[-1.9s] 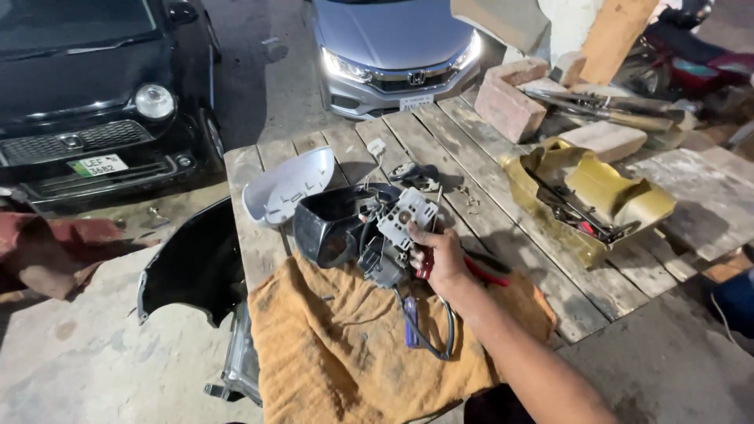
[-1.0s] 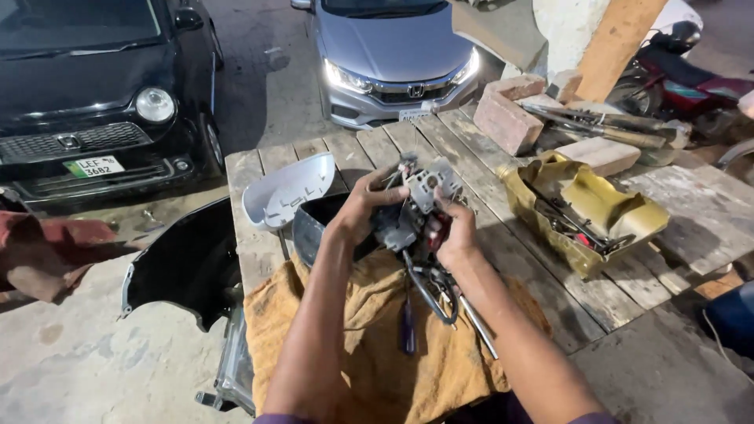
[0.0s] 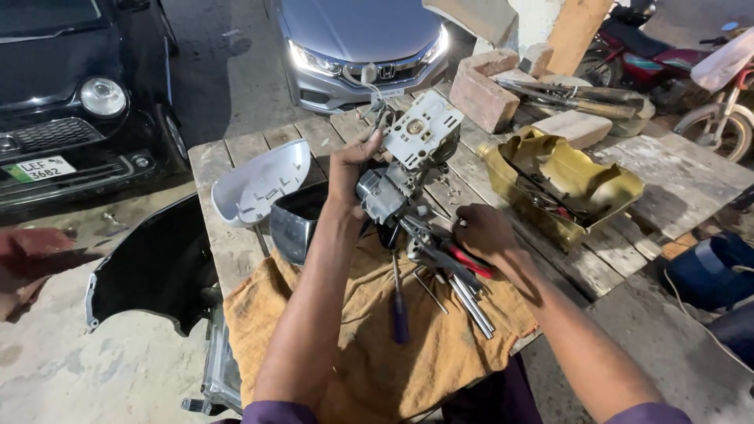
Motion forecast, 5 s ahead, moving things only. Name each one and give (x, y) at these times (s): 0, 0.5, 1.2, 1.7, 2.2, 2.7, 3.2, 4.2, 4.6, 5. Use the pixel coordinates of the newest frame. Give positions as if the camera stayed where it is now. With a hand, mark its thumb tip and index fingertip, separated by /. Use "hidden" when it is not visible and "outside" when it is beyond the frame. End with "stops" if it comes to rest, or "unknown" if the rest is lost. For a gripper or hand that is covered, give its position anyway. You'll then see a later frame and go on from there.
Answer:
side mirror motor assembly with cable: (406, 159) (391, 144) (389, 141) (384, 140) (397, 142) (397, 137) (402, 137) (382, 131) (378, 133) (385, 130)
red-handled screwdriver: hidden hidden hidden hidden hidden (501, 160) (455, 166) (473, 174) (477, 166) (482, 158)
left hand: (378, 135)/(383, 125) (362, 136)/(361, 124) (357, 135)/(357, 121) (364, 136)/(359, 119) (370, 125)/(370, 109) (385, 124)/(373, 103) (364, 106)/(346, 101) (359, 111)/(377, 118) (347, 104)/(360, 111) (360, 130)/(375, 120)
right hand: (455, 229)/(460, 231) (461, 230)/(468, 233) (461, 232)/(468, 234) (461, 229)/(467, 231) (466, 228)/(469, 228) (470, 163)/(477, 161) (443, 152)/(439, 174) (459, 154)/(449, 175) (469, 202)/(470, 199) (455, 196)/(457, 194)

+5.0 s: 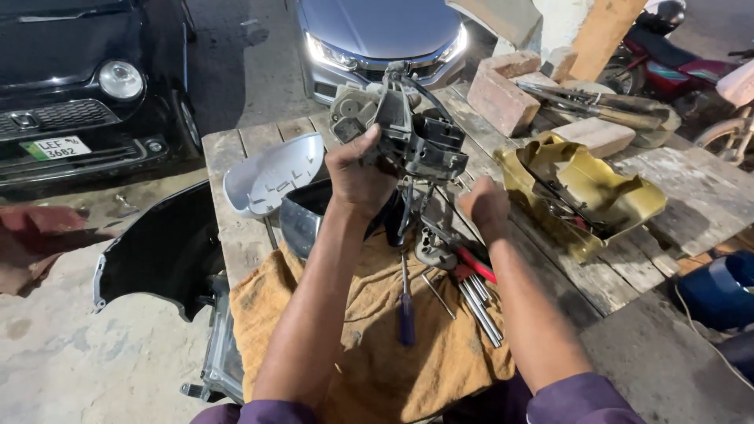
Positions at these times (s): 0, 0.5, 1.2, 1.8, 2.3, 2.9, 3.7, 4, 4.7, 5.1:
side mirror motor assembly with cable: (403, 127) (392, 123) (386, 125) (393, 127) (395, 126) (384, 138) (369, 151) (366, 148) (374, 144) (375, 152)
red-handled screwdriver: (499, 161) (509, 148) (493, 133) (476, 137) (468, 140) (457, 155) (470, 197) (473, 186) (483, 146) (499, 147)
left hand: (378, 126)/(394, 116) (366, 118)/(375, 120) (353, 126)/(363, 125) (360, 113)/(377, 115) (367, 106)/(395, 99) (391, 129)/(396, 130) (352, 134)/(377, 120) (359, 136)/(383, 120) (360, 127)/(381, 118) (362, 143)/(390, 135)
right hand: (467, 198)/(469, 196) (483, 126)/(490, 130) (437, 125)/(446, 120) (436, 115)/(437, 115) (443, 115)/(442, 116) (425, 127)/(427, 126) (435, 160)/(437, 167) (426, 279)/(431, 279) (464, 149)/(473, 138) (460, 148)/(471, 146)

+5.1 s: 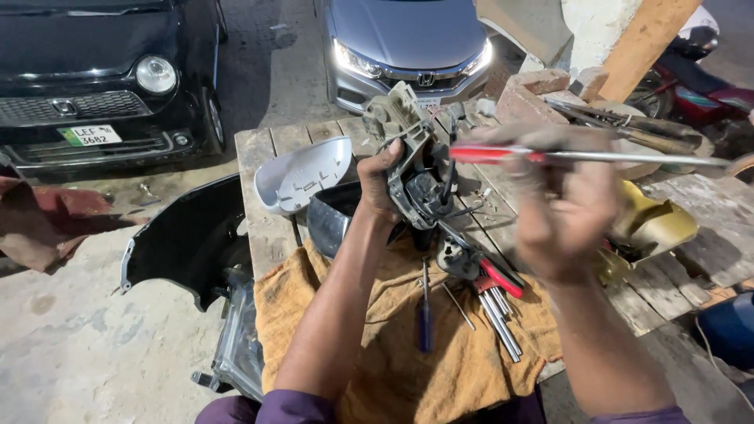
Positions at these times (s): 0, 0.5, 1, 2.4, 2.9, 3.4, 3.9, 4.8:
side mirror motor assembly with cable: (410, 155) (410, 154) (405, 158) (441, 167) (434, 171) (443, 152) (432, 143) (449, 128)
red-handled screwdriver: (548, 157) (476, 203) (482, 192) (479, 198) (476, 197) (484, 179) (482, 170) (509, 157)
left hand: (400, 146)/(426, 140) (397, 151)/(416, 148) (399, 159)/(424, 153) (451, 135)/(455, 146) (458, 134)/(427, 149) (436, 122)/(447, 132) (403, 110)/(414, 117) (438, 143)/(428, 151)
right hand: (508, 156)/(520, 154) (457, 201)/(455, 193) (449, 189)/(460, 186) (458, 163)/(451, 197) (453, 169)/(455, 194) (455, 129)/(459, 168) (455, 116)/(469, 148) (485, 93)/(489, 143)

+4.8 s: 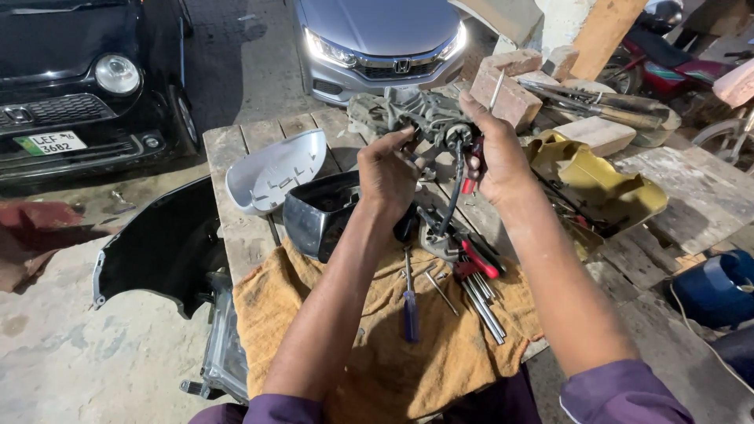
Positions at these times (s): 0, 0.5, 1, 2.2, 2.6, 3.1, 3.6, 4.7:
side mirror motor assembly with cable: (418, 118) (413, 117) (408, 114) (408, 114) (391, 121) (401, 106) (388, 114) (389, 111)
red-handled screwdriver: (479, 144) (472, 141) (460, 161) (470, 147) (485, 166) (482, 193) (479, 223) (479, 223)
pliers with red and black handles: (475, 250) (475, 250) (475, 250) (475, 250) (475, 250) (469, 222) (522, 218) (456, 188)
left hand: (410, 134)/(400, 143) (404, 127)/(401, 134) (404, 109)/(403, 120) (396, 100)/(398, 114) (379, 101)/(400, 115) (380, 104)/(408, 108) (390, 108)/(400, 115) (403, 122)/(405, 114)
right hand: (451, 79)/(459, 130) (442, 79)/(450, 131) (455, 94)/(449, 141) (438, 118)/(449, 144) (466, 143)/(465, 161) (464, 246)/(475, 232) (492, 208)/(500, 204) (448, 217)/(428, 151)

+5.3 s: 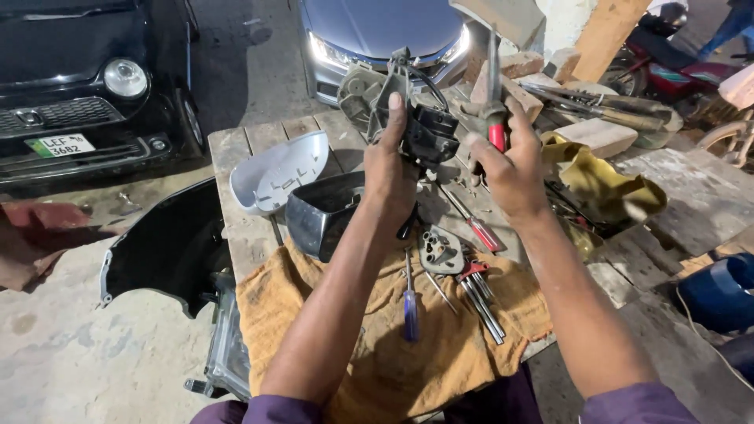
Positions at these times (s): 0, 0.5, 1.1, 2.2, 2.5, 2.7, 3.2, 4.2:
side mirror motor assembly with cable: (403, 114) (400, 116) (395, 117) (393, 115) (396, 105) (395, 103) (383, 109) (384, 113)
pliers with red and black handles: (495, 115) (489, 124) (504, 178) (490, 176) (472, 178) (443, 212) (457, 227) (457, 227)
left hand: (400, 96)/(415, 125) (408, 113)/(417, 115) (420, 134)/(412, 110) (417, 119)/(418, 114) (393, 101)/(410, 103) (398, 103)/(413, 104) (390, 107)/(394, 101) (399, 105)/(408, 106)
right hand: (470, 137)/(480, 93) (472, 134)/(494, 87) (499, 163)/(518, 111) (479, 186)/(485, 118) (461, 197)/(460, 179) (425, 225)/(437, 208) (501, 179)/(492, 182) (478, 199)/(480, 199)

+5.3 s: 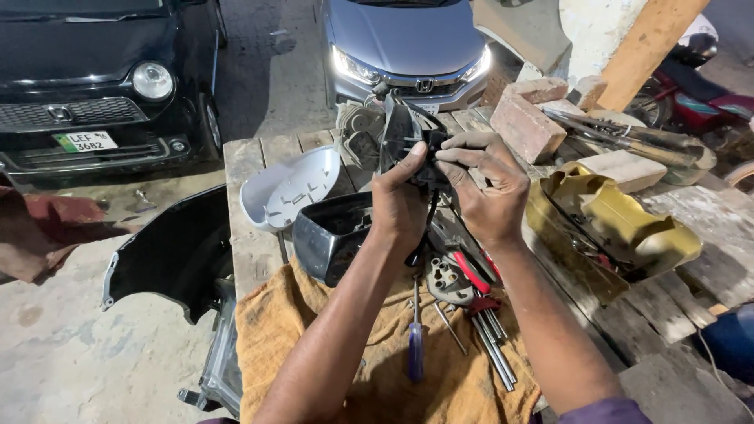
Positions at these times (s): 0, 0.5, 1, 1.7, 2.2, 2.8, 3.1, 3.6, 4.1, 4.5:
side mirror motor assembly with cable: (395, 139) (396, 138) (399, 137) (401, 136) (395, 137) (400, 134) (394, 143) (381, 140) (382, 131) (372, 132)
red-handled screwdriver: (491, 261) (491, 261) (491, 261) (491, 261) (491, 261) (491, 261) (491, 261) (491, 261) (514, 196) (552, 88)
left hand: (418, 148)/(430, 140) (409, 149)/(427, 142) (421, 155)/(420, 143) (431, 150)/(430, 141) (430, 148)/(430, 141) (432, 148)/(423, 142) (417, 144)/(418, 135) (380, 131)/(397, 121) (386, 136)/(395, 123) (383, 131)/(391, 126)
right hand: (439, 154)/(440, 155) (433, 159)/(439, 156) (438, 160)/(440, 162) (435, 163)/(439, 160) (436, 164)/(435, 159) (437, 163)/(440, 163) (452, 153)/(464, 149) (478, 228)/(485, 228) (490, 232)/(495, 212) (537, 88)/(599, 40)

